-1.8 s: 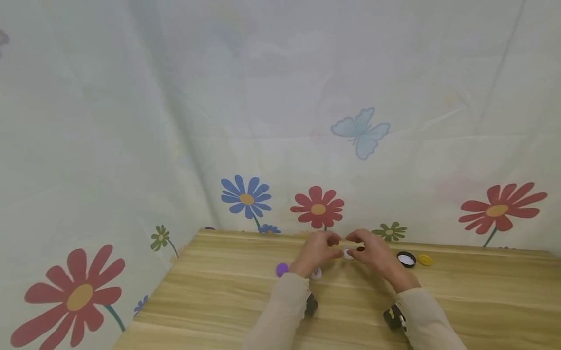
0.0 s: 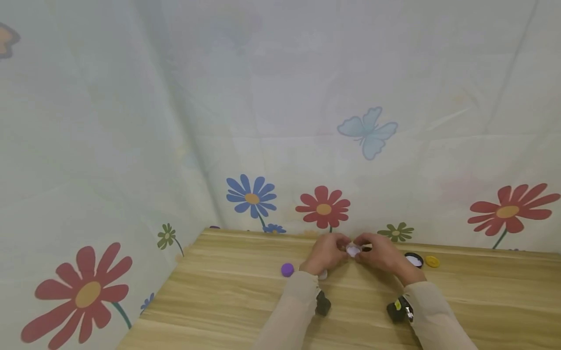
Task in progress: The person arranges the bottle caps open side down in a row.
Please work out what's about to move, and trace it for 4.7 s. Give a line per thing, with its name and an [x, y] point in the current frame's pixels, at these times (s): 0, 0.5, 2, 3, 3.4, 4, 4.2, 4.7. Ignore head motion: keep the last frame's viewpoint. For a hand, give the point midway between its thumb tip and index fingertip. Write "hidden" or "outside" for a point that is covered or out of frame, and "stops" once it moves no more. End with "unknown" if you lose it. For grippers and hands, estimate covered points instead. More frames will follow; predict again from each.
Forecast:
plain white bottle cap: [352, 250] [349, 248] [343, 253] [341, 264] [342, 268] stops
left hand: [342, 247] [339, 246] [334, 251] [332, 265] [334, 267] [334, 270] stops
right hand: [347, 249] [345, 245] [339, 251] [336, 265] [338, 268] stops

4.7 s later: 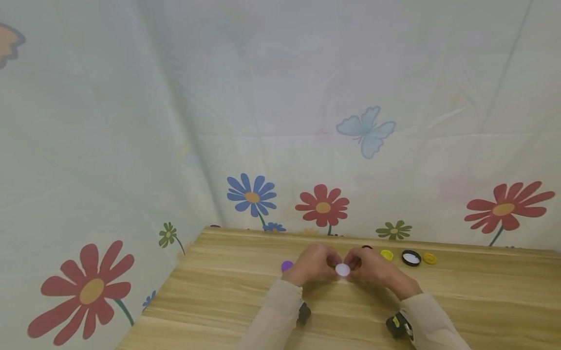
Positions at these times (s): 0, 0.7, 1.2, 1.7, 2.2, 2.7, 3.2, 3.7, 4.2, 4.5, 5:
left hand: [333, 269] [339, 260] [349, 247] [354, 244] stops
right hand: [338, 269] [346, 255] [359, 246] [360, 245] [361, 246] [362, 249] [361, 247] stops

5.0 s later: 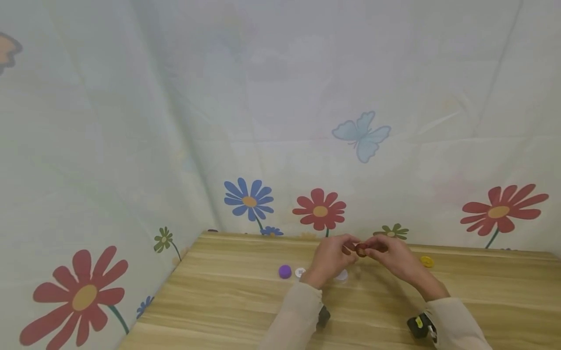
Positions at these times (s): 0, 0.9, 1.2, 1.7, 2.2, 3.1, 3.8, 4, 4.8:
brown bottle cap: [361, 250] [361, 255] [362, 259] [361, 265] [361, 271] [361, 274] stops
left hand: [351, 247] [353, 254] [353, 257] [352, 264] [352, 270] [350, 273] [356, 271] [361, 260] [370, 252]
right hand: [355, 247] [354, 254] [356, 258] [355, 266] [355, 271] [355, 274] [356, 272] [358, 265] [384, 250]

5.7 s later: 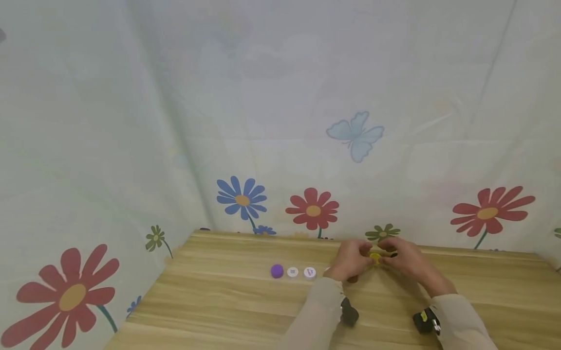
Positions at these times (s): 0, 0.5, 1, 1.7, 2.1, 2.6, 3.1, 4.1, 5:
bright yellow bottle cap: [375, 257] [376, 257] [376, 258] [374, 255] [372, 254] [373, 253] [372, 254] [373, 257] [371, 268]
left hand: [365, 251] [366, 254] [365, 254] [364, 251] [364, 252] [363, 252] [362, 251] [365, 255] [362, 266]
right hand: [370, 252] [370, 256] [369, 256] [367, 251] [368, 252] [367, 254] [367, 251] [366, 256] [366, 267]

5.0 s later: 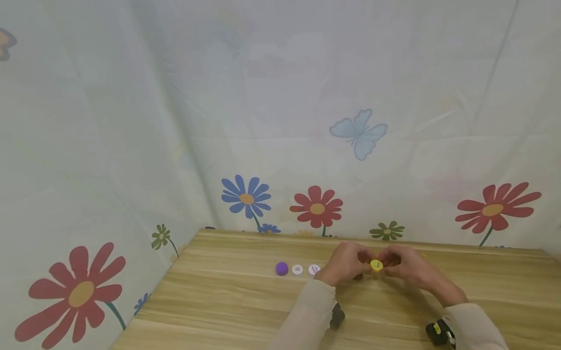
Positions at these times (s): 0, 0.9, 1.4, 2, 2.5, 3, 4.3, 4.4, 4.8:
bright yellow bottle cap: [376, 265] [375, 270] [375, 272] [375, 274] stops
left hand: [367, 264] [366, 269] [366, 271] [365, 273] [371, 264] [377, 256] [391, 257] [391, 256] [387, 252]
right hand: [371, 265] [371, 270] [371, 271] [371, 272] [374, 264] [392, 254] [396, 256] [395, 255] [393, 252]

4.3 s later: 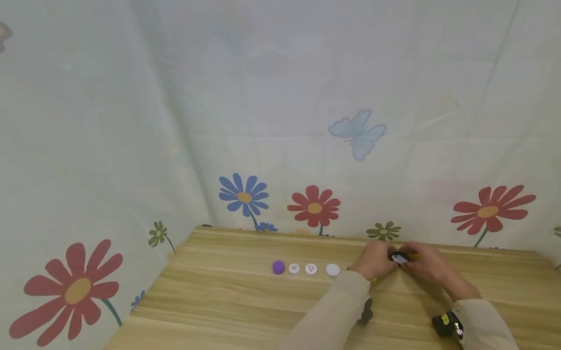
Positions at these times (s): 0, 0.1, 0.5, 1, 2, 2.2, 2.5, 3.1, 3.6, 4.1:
black bottle cap with white liner: [399, 258] [399, 257] [396, 255] [389, 253] [389, 254] [389, 254] [389, 255] [389, 261] [389, 267] [389, 272]
left hand: [387, 257] [387, 256] [383, 252] [379, 252] [379, 251] [379, 252] [380, 254] [379, 259] [380, 266] [378, 270]
right hand: [391, 256] [391, 255] [389, 252] [384, 251] [385, 249] [385, 249] [384, 254] [382, 259] [383, 267] [382, 271]

